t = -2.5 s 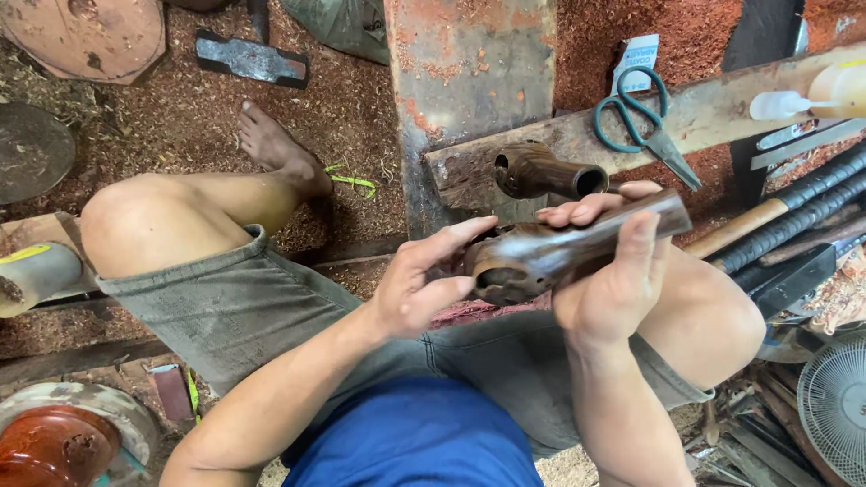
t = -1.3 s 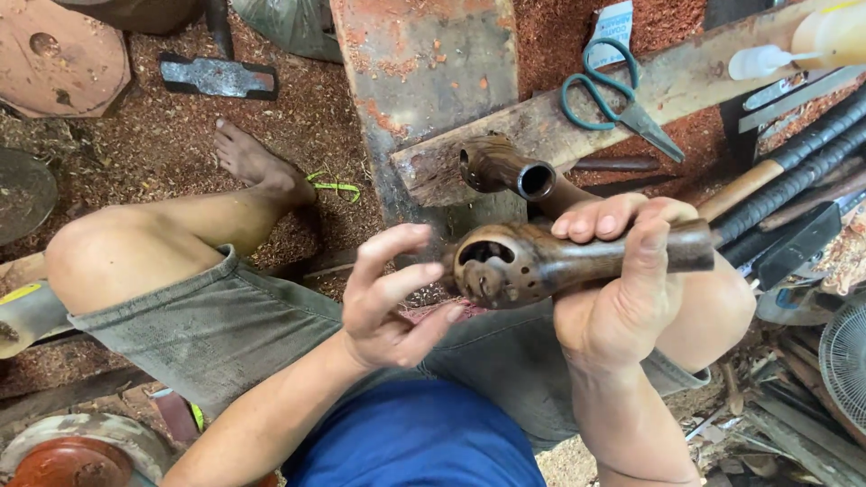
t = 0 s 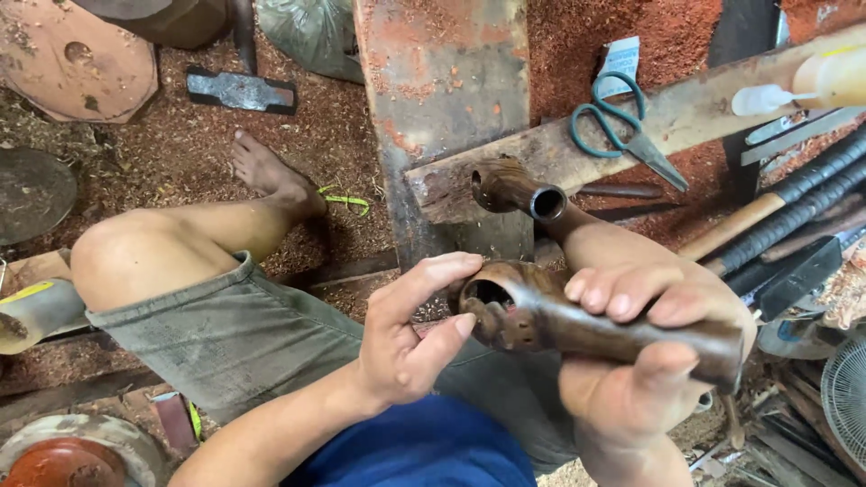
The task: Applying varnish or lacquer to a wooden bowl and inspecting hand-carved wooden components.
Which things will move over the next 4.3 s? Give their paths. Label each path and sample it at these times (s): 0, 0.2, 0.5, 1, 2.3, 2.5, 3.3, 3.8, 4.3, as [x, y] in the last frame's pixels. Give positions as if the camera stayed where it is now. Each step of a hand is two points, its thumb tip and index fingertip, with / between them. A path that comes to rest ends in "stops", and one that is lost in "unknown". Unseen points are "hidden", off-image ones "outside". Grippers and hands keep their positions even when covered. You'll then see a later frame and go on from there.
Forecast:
carved dark wooden pipe piece: [582, 325] [575, 330] [571, 327] [582, 347] [582, 385] [581, 380] [545, 346] [504, 413] [496, 413]
left hand: [462, 321]/[470, 266] [458, 324]/[467, 263] [469, 341]/[482, 248] [475, 439]/[481, 308] outside/[447, 364] outside/[446, 371] [484, 466]/[419, 390] outside/[483, 462] outside
right hand: [678, 370]/[658, 319] [646, 389]/[650, 331] [642, 385]/[639, 335] [746, 351]/[678, 302] [684, 390]/[663, 296] [679, 375]/[652, 282] [631, 329]/[612, 187] [507, 290]/[483, 288] [480, 297]/[464, 277]

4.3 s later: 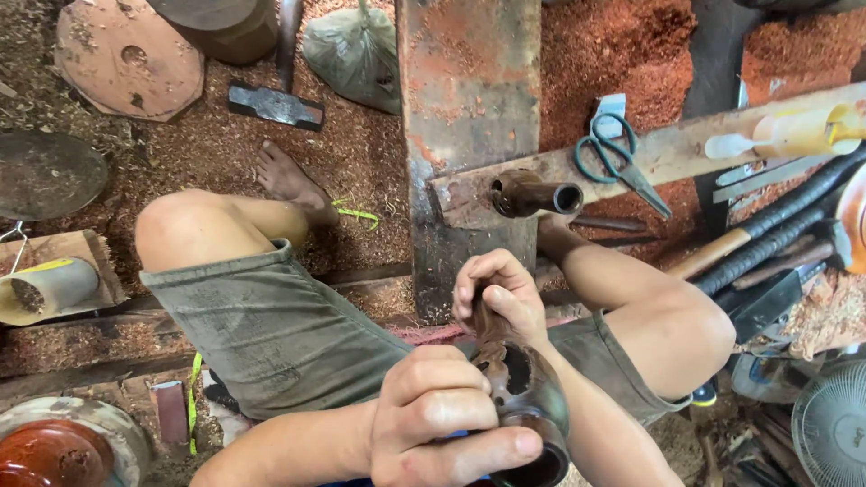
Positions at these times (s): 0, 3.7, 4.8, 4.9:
carved dark wooden pipe piece: [514, 386] hidden [445, 231] [421, 244]
yellow electric drill: hidden outside [538, 475] [542, 471]
frayed round sanding disc: hidden [549, 386] [519, 313] [515, 302]
right hand: [495, 292]/[478, 277] outside/[515, 474] unknown

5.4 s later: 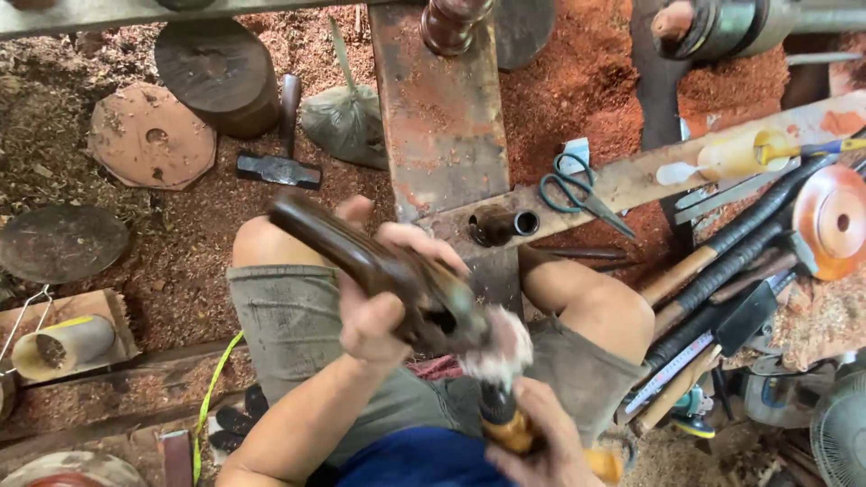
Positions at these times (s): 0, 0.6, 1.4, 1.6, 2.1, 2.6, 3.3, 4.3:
carved dark wooden pipe piece: [383, 271] [372, 314] [427, 267] [435, 276] [310, 184] [332, 123] [448, 25] [634, 144]
yellow electric drill: [517, 430] [554, 441] [549, 420] [540, 417] [541, 437] [554, 396] [554, 414] [568, 421]
frayed round sanding disc: [495, 345] [505, 405] [478, 387] [460, 391] [553, 346] [655, 310] [698, 348] [663, 317]
left hand: [390, 306]/[354, 200] [402, 399]/[377, 247] [418, 267]/[430, 223] [414, 276]/[431, 227] [271, 173]/[274, 153] [346, 134]/[325, 122] [455, 44]/[437, 15] [597, 157]/[610, 133]
right hand: [493, 449]/[519, 391] [547, 450]/[498, 378] [487, 415]/[492, 350] [463, 420]/[484, 357] [532, 370]/[531, 341] [558, 366]/[582, 344] [584, 386]/[620, 359] [606, 382]/[606, 347]

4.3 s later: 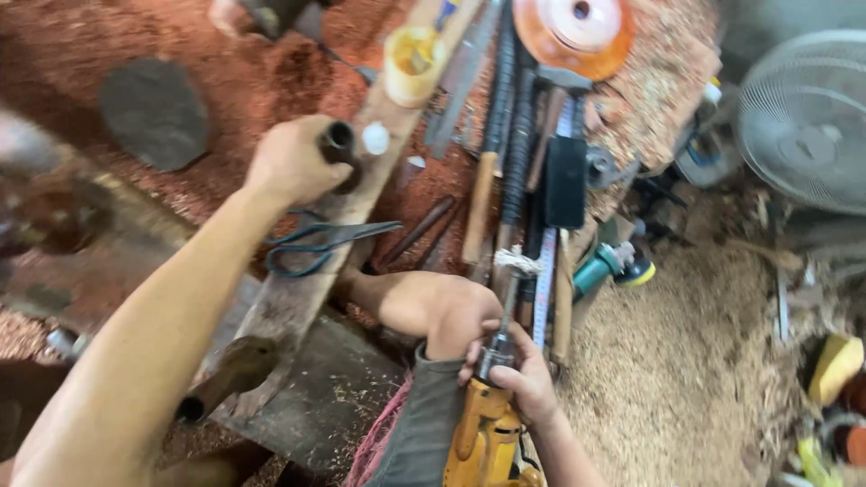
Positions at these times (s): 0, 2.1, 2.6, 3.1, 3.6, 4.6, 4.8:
carved dark wooden pipe piece: [340, 156] [366, 170] stops
carved dark wooden pipe piece: [233, 377] outside [515, 24] stops
yellow electric drill: [484, 433] [486, 358] [494, 368] [457, 440] [428, 422] outside outside
frayed round sanding disc: [516, 262] [501, 255] [517, 243] [444, 282] [341, 255] [338, 418] outside
left hand: [345, 172]/[339, 141] outside outside [460, 395]/[448, 333] [399, 377]/[386, 357] outside/[379, 459] outside
right hand: [496, 370]/[489, 325] [483, 348]/[472, 312] [490, 335]/[484, 306] [462, 376]/[465, 324] [458, 444]/[465, 382] outside/[452, 412] outside

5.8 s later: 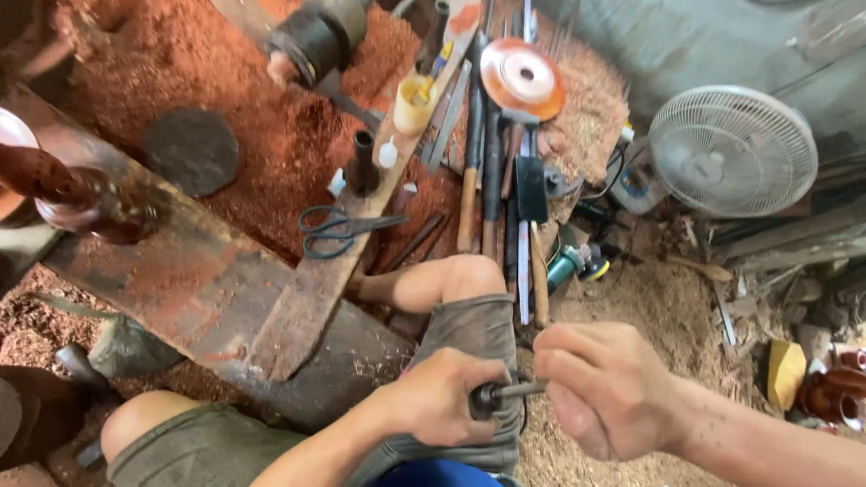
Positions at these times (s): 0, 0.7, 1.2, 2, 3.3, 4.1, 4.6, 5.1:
yellow electric drill: [484, 402] [460, 406] [452, 402] [453, 408] [444, 419] [439, 419] [436, 421] [430, 420]
frayed round sanding disc: hidden [545, 386] [520, 394] [498, 412] [501, 439] [485, 439] [483, 437] [477, 430]
left hand: [497, 430]/[498, 394] [468, 437]/[477, 411] [462, 428]/[470, 407] [448, 451]/[474, 418] [445, 455]/[443, 424] [445, 452]/[449, 432] [445, 456]/[453, 428] [442, 452]/[459, 426]
right hand: [556, 387]/[546, 374] [527, 422]/[519, 315] [535, 431]/[515, 352] [523, 475]/[454, 401] [503, 467]/[533, 424] [517, 476]/[508, 436] [531, 481]/[507, 436] [482, 438]/[455, 411]

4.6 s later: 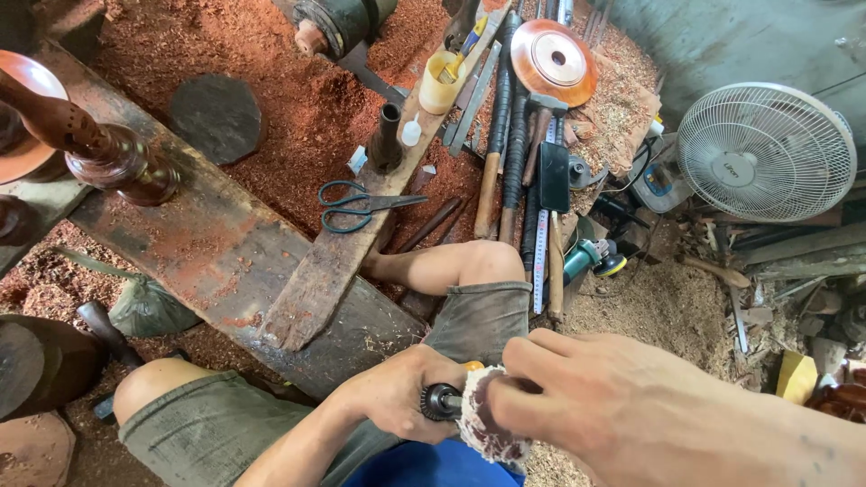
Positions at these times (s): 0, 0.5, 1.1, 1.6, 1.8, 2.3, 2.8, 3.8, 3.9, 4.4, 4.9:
yellow electric drill: [444, 399] [438, 398] [437, 387] [386, 396] [379, 387] [330, 426] [344, 400] [557, 267] [533, 265] [498, 290] [513, 275]
frayed round sanding disc: [494, 415] [487, 408] [480, 414] [415, 393] [373, 386] [349, 223] [335, 251] [329, 264] stops
left hand: [451, 433]/[460, 407] [449, 429]/[467, 406] [438, 428]/[433, 403] [410, 428]/[428, 391] [397, 410]/[409, 383] [311, 421]/[307, 405] [332, 399]/[327, 384] [462, 272]/[437, 234] [375, 305]/[349, 274] [297, 413]/[275, 396] unknown
right hand: [541, 462]/[518, 415] [492, 417]/[466, 388] [480, 435]/[466, 431] [409, 406]/[398, 397] [379, 392]/[379, 384] [356, 225]/[350, 217] [337, 254]/[339, 218] [553, 319]/[569, 280] [526, 311]/[548, 274] [501, 330]/[513, 301] [546, 270]/[538, 260]

